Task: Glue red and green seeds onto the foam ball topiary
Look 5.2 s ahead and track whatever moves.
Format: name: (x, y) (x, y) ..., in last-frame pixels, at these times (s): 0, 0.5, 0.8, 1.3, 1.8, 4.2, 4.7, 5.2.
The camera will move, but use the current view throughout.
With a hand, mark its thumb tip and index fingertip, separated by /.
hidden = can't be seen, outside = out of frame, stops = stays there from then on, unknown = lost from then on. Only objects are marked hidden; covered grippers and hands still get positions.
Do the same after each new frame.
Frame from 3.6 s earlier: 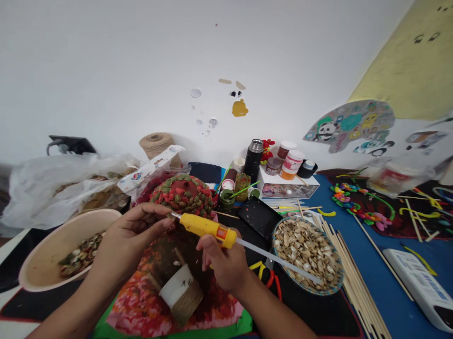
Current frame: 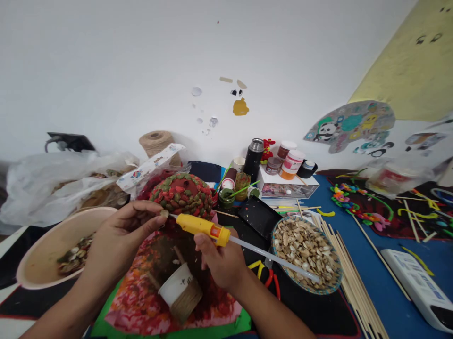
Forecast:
yellow hot glue gun: (203, 229) (207, 228) (210, 227) (208, 228) (202, 231) (185, 252) (182, 258) (198, 239)
small painted seed: (164, 214) (154, 217) (151, 176) hidden hidden hidden hidden hidden
left hand: (169, 217)/(160, 211) (158, 216)/(148, 212) (153, 179)/(146, 176) (169, 182)/(171, 182) (170, 183)/(172, 184) unknown

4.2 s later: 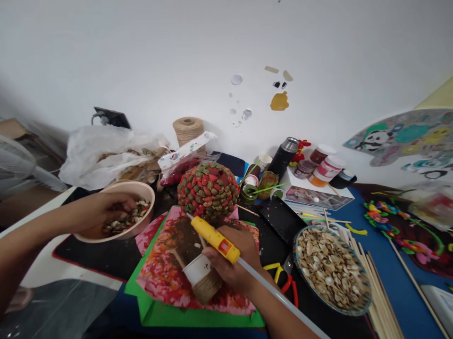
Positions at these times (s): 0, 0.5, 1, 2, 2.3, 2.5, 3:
yellow hot glue gun: (214, 239) (210, 244) (229, 230) (251, 214) (249, 214) (247, 214) (248, 218)
right hand: (203, 249)/(212, 252) (195, 260)/(207, 250) (220, 238)/(213, 244) (235, 215)/(231, 225) (232, 216)/(227, 218) (235, 215)/(227, 213) (243, 220)/(228, 238)

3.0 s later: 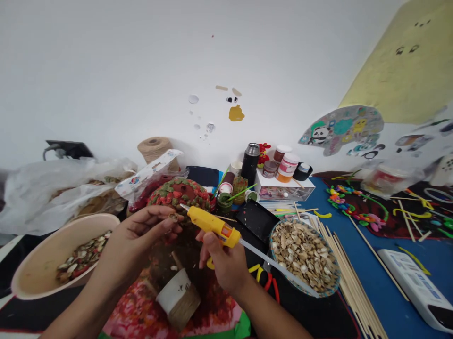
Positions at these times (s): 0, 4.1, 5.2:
yellow hot glue gun: (214, 226) hidden (204, 236)
small painted seed: (177, 218) (168, 215) (138, 166)
left hand: (177, 218)/(172, 214) (168, 218)/(166, 212) (141, 169)/(136, 163)

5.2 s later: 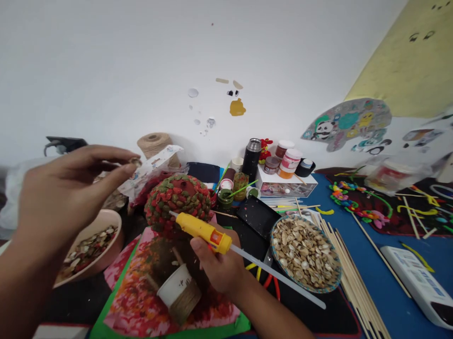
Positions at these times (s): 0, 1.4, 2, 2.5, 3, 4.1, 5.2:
yellow hot glue gun: (204, 233) (189, 245) (184, 251) (183, 252) (181, 255) (196, 241) (184, 255)
small painted seed: (136, 162) (180, 184) (178, 186) (176, 183) hidden hidden hidden
left hand: (139, 164)/(135, 158) (172, 182)/(179, 184) (173, 182)/(173, 186) (171, 178)/(170, 181) (170, 179)/(168, 182) (103, 246)/(101, 250) unknown
right hand: (189, 236)/(193, 253) (167, 258)/(189, 259) (163, 270)/(186, 260) (163, 272)/(184, 260) (160, 273)/(183, 262) (177, 251)/(185, 260) (165, 271)/(182, 264)

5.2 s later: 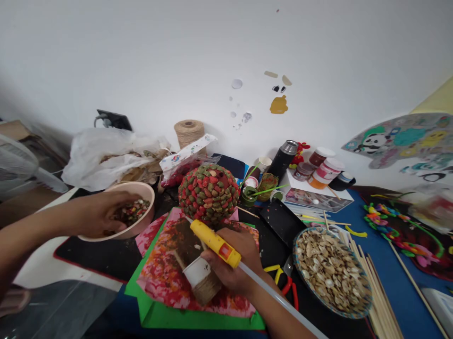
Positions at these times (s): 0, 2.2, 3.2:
yellow hot glue gun: (215, 243) (208, 251) (201, 256)
right hand: (202, 254)/(210, 250) (193, 258)/(205, 253) (185, 267)/(203, 255)

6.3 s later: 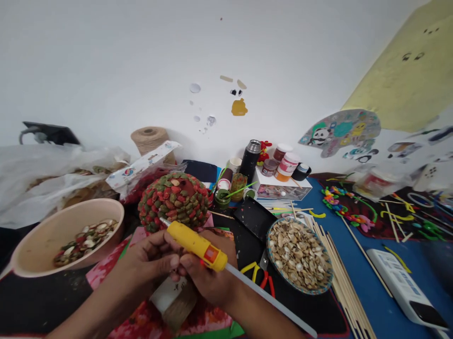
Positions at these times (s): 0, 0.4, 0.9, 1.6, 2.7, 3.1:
yellow hot glue gun: (197, 245) (206, 240) (208, 236) (201, 240) (197, 242) (192, 244)
small painted seed: hidden hidden (180, 252) (157, 228) (175, 260) hidden
left hand: (184, 259)/(180, 253) (190, 256)/(188, 249) (183, 252)/(177, 247) (157, 231)/(150, 222) (175, 263)/(173, 258) (181, 270)/(179, 269)
right hand: (182, 258)/(184, 266) (181, 249)/(193, 256) (186, 241)/(191, 254) (183, 253)/(184, 260) (177, 253)/(183, 262) (174, 253)/(182, 261)

